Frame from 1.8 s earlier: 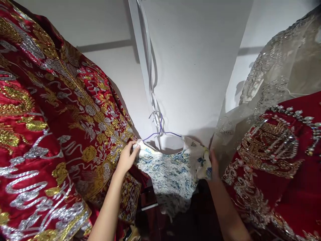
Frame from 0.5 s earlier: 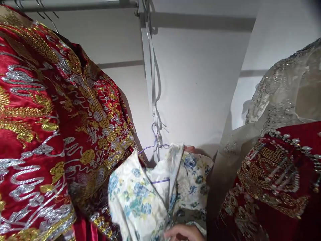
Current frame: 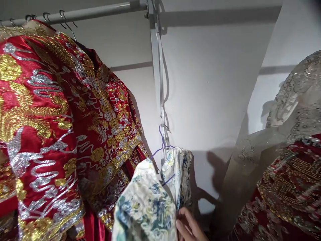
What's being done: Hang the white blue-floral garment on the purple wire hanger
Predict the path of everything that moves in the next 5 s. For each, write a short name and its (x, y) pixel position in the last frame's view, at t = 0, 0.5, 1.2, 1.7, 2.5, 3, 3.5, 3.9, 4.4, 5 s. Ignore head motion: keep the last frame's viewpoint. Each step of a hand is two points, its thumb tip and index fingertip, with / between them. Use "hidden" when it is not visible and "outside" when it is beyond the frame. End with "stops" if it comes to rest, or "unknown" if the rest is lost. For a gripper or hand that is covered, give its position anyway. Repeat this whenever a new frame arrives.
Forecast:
white blue-floral garment: (153, 204) (155, 206) (159, 187) (158, 187) (154, 197) (151, 189) (160, 202) (173, 233) outside (157, 219)
right hand: (177, 219)/(175, 220) (166, 217)/(169, 230) (149, 223)/(152, 236) (157, 200)/(157, 209) (162, 171)/(162, 176) (157, 168)/(160, 176) (166, 200)/(168, 210) (175, 211)/(170, 212) (170, 226)/(167, 229) (174, 172)/(174, 175)

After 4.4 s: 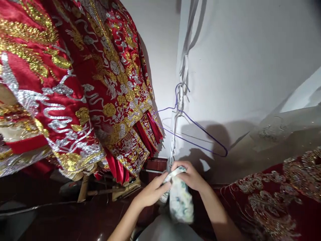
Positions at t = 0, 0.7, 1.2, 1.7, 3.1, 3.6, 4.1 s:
white blue-floral garment: (179, 194) (164, 168) (162, 161) (168, 160) (185, 156) (184, 161) (178, 143)
purple wire hanger: (182, 122) (182, 122) (182, 122) (182, 122) (182, 122) (172, 111) (161, 72)
left hand: (172, 184)/(176, 183) (145, 165)/(147, 169) (140, 143)/(138, 148) (149, 124)/(150, 124) (149, 118)/(149, 112) (150, 121)/(151, 120) (129, 91)/(130, 94)
right hand: (175, 175)/(173, 176) (184, 136)/(182, 140) (191, 142)/(192, 145) (192, 144)/(193, 148) (230, 154)/(225, 155) unknown

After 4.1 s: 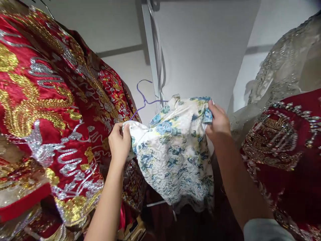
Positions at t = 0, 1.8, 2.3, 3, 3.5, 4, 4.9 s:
white blue-floral garment: (175, 154) hidden (157, 151) (174, 156) (166, 158) (169, 158) (170, 152)
purple wire hanger: (146, 104) hidden (169, 91) (171, 101) (167, 102) stops
right hand: (207, 100)/(201, 100) (161, 131)/(152, 124) unknown

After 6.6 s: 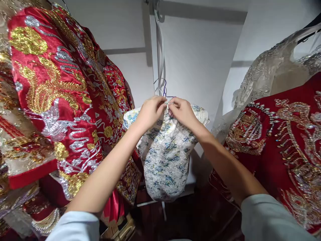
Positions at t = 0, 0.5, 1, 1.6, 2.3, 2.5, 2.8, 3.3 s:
white blue-floral garment: (166, 147) (164, 140) (164, 132) (182, 167) (172, 171) (172, 173) (160, 160) (152, 158)
right hand: (169, 106)/(168, 108) (166, 100)/(167, 107) (169, 138)/(172, 145) (179, 159)/(180, 166) (173, 154)/(168, 153) (185, 159)/(183, 157) (176, 123)/(172, 122) (159, 110)/(161, 111)

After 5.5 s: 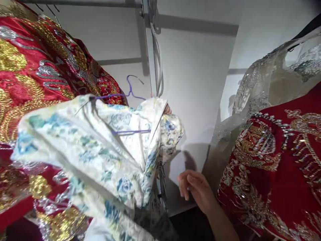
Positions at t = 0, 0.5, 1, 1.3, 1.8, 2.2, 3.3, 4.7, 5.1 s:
white blue-floral garment: hidden (157, 161) (157, 170) (158, 173) (164, 163) (164, 162) (180, 151) (189, 183) (191, 175)
right hand: (187, 175)/(177, 181) (186, 177)/(181, 185) (164, 181)/(175, 189) (171, 185)/(175, 200) (172, 198)/(177, 211) (186, 152)/(185, 161) (176, 118)/(176, 124) (181, 159)/(173, 156) (186, 137)/(182, 138)

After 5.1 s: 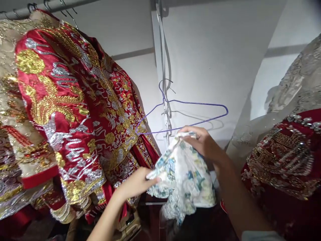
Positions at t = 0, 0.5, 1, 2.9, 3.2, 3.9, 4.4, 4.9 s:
white blue-floral garment: (181, 175) (161, 157) (162, 156) (165, 158) (165, 157) (165, 165) (166, 170) (173, 162)
purple wire hanger: (173, 114) (173, 114) (173, 114) (156, 101) (154, 95) (168, 101) (176, 104) (175, 89)
left hand: (160, 179)/(151, 186) (132, 136)/(134, 134) (126, 135)/(132, 129) (140, 113)/(138, 118) (138, 109)/(137, 113) unknown
right hand: (180, 136)/(176, 136) (183, 125)/(189, 132) (182, 127)/(181, 133) unknown

